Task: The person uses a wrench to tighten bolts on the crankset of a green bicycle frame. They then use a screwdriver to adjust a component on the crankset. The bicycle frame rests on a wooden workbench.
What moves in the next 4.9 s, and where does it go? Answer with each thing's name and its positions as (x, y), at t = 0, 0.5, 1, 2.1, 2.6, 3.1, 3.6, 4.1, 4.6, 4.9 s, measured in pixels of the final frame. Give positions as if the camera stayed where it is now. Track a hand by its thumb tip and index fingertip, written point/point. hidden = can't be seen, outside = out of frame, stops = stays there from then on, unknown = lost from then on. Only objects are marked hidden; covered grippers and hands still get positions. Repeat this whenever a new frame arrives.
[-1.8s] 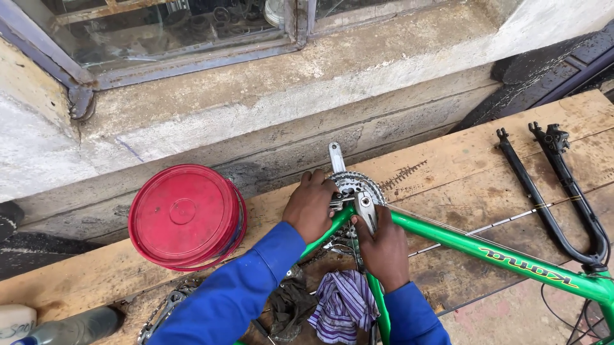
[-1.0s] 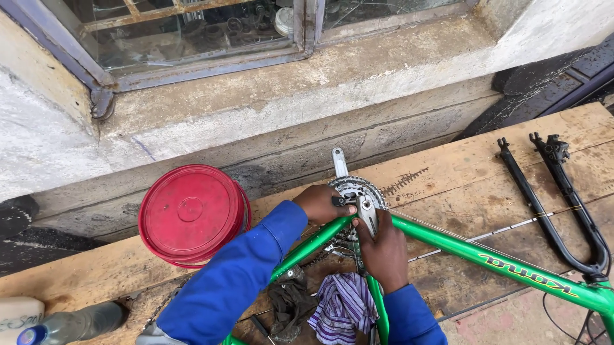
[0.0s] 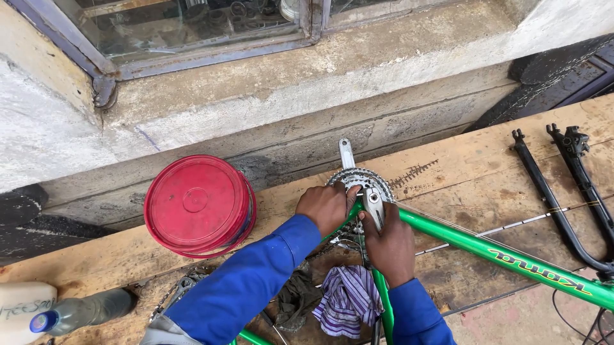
folding hex key multi-tool: (346, 194) (343, 199) (380, 217) (408, 191) (401, 191) (407, 192) (408, 195) (410, 192) (417, 197) (418, 194)
left hand: (358, 189)/(336, 200) (365, 206)/(337, 195) (370, 195)/(390, 209) (410, 235)/(370, 213) (402, 232)/(371, 206) (400, 234)/(370, 209) (400, 238)/(371, 214) (402, 238)/(374, 215) (405, 236)/(371, 207) (406, 239)/(371, 199)
right hand: (361, 214)/(378, 209) (363, 219)/(388, 202) (372, 223)/(371, 189) (393, 204)/(382, 186) (388, 195)/(380, 188) (390, 199)/(397, 187) (394, 200)/(405, 195) (400, 197)/(394, 178) (395, 189)/(393, 197) (411, 218)/(400, 176)

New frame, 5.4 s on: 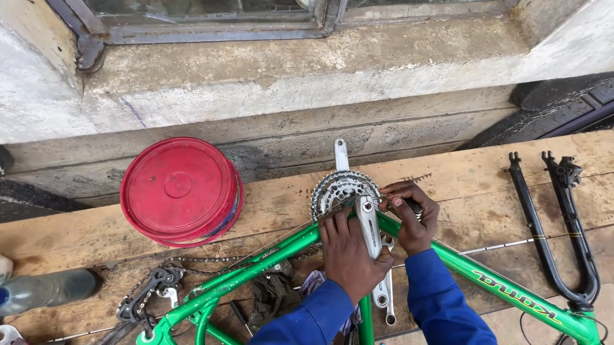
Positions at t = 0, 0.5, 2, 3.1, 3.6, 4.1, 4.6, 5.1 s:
folding hex key multi-tool: (410, 207) (396, 201) (422, 265) (394, 286) (392, 295) (375, 305) (361, 282) (358, 285)
left hand: (388, 250)/(357, 213) (388, 251)/(357, 218) (329, 254)/(337, 214) (394, 312)/(391, 287) (386, 321)/(408, 271) (371, 308)/(378, 279) (349, 260)/(352, 277) (345, 257)/(357, 272)
right hand: (395, 198)/(387, 198) (389, 189)/(389, 196) (425, 274)/(427, 256) (404, 291)/(406, 281) (410, 287)/(408, 286) (382, 292)/(389, 315) (373, 297)/(365, 305) (376, 298)/(358, 297)

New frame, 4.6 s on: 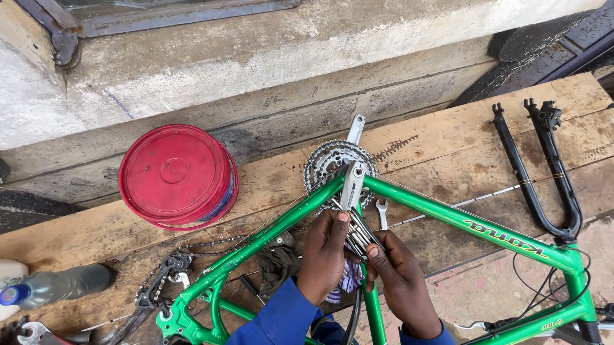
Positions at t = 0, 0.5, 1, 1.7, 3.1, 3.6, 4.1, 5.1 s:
folding hex key multi-tool: (358, 235) (356, 238) (349, 243) (367, 246) (288, 266) (284, 262) (282, 268) (302, 262)
black-handled screwdriver: (253, 291) (253, 291) (253, 291) (253, 291) hidden hidden (353, 271) (361, 263)
left hand: (344, 216)/(349, 232) (340, 215)/(354, 227) (331, 212)/(349, 213) (351, 230)/(356, 245) (252, 224)/(295, 246) (259, 230)/(282, 229) (257, 218)/(293, 235) (290, 224)/(320, 249)
right hand: (370, 245)/(363, 255) (372, 246)/(356, 249) (357, 258)/(351, 264) (367, 260)/(368, 245) unknown

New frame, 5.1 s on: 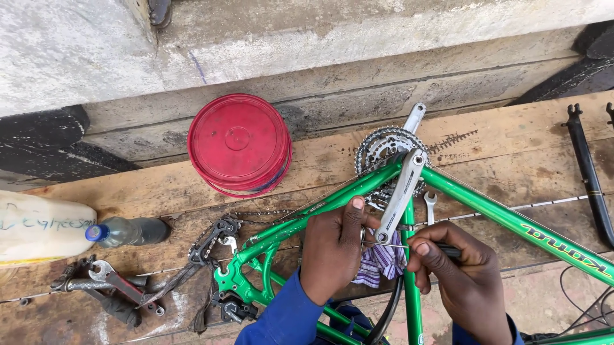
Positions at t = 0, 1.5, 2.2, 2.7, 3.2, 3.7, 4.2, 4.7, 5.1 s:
folding hex key multi-tool: (363, 240) hidden (344, 233) (332, 245) (347, 273) (367, 268) (383, 269) (384, 266) (382, 272)
left hand: (357, 201)/(378, 231) (371, 222)/(368, 247) (326, 185)/(348, 204) (314, 198)/(334, 214) (340, 225)/(355, 249) (364, 217)/(372, 221) (404, 238)/(397, 208) (386, 238)/(385, 228) (391, 235)/(381, 244)
right hand: (420, 245)/(411, 248) (353, 242)/(373, 224) (361, 266)/(356, 264) (353, 265)/(353, 238) (358, 262)/(347, 246) (394, 247)/(382, 237) (385, 251)/(378, 223) (385, 253)/(376, 246) (385, 253)/(374, 243)

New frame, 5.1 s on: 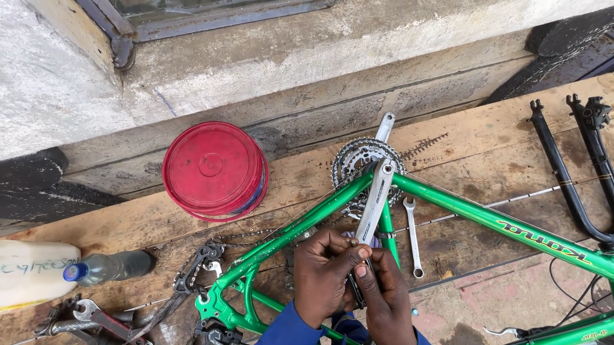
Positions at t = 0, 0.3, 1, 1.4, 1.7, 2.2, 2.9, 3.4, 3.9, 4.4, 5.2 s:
folding hex key multi-tool: (359, 283) (368, 269) (366, 280) (385, 262) (387, 248) (420, 230) (390, 158) (395, 159) (413, 176) (407, 184) (421, 175)
left hand: (363, 246)/(354, 255) (368, 238)/(352, 256) (357, 245)/(352, 262) (398, 286)/(384, 295) (395, 273)/(388, 284) (376, 220)/(359, 199) (376, 219)/(362, 211) (383, 216)/(371, 201) (389, 213)/(384, 207) (400, 213)/(392, 203) (408, 212)/(400, 205)
right hand: (360, 264)/(351, 255) (364, 261)/(358, 258) (368, 255)/(365, 275) (383, 252)/(371, 253) (387, 244)/(382, 234) (416, 214)/(411, 207) (396, 171)/(395, 169) (392, 176)/(392, 166) (391, 182)/(390, 169) (384, 177)/(399, 176) (410, 150)/(418, 169)

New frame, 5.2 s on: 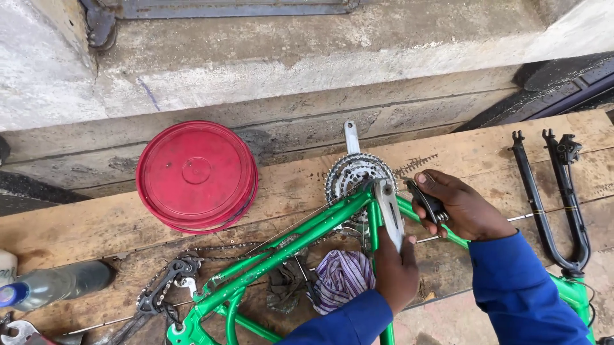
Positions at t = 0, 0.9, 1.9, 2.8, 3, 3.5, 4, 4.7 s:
folding hex key multi-tool: (428, 202) (407, 185) (397, 177) (390, 171) hidden hidden hidden hidden
left hand: (407, 236)/(398, 227) (379, 236)/(372, 233) (376, 236)/(367, 233) (378, 237)/(370, 232) (379, 237)/(371, 232) (387, 239)/(381, 240) (396, 241)/(386, 232) (393, 238)/(385, 235)
right hand: (419, 175)/(424, 195) (400, 193)/(401, 194) (380, 192)/(401, 191) (381, 172)/(408, 180) (377, 169)/(406, 186) (378, 171)/(413, 190) (383, 186)/(390, 194) (376, 174)/(389, 182)

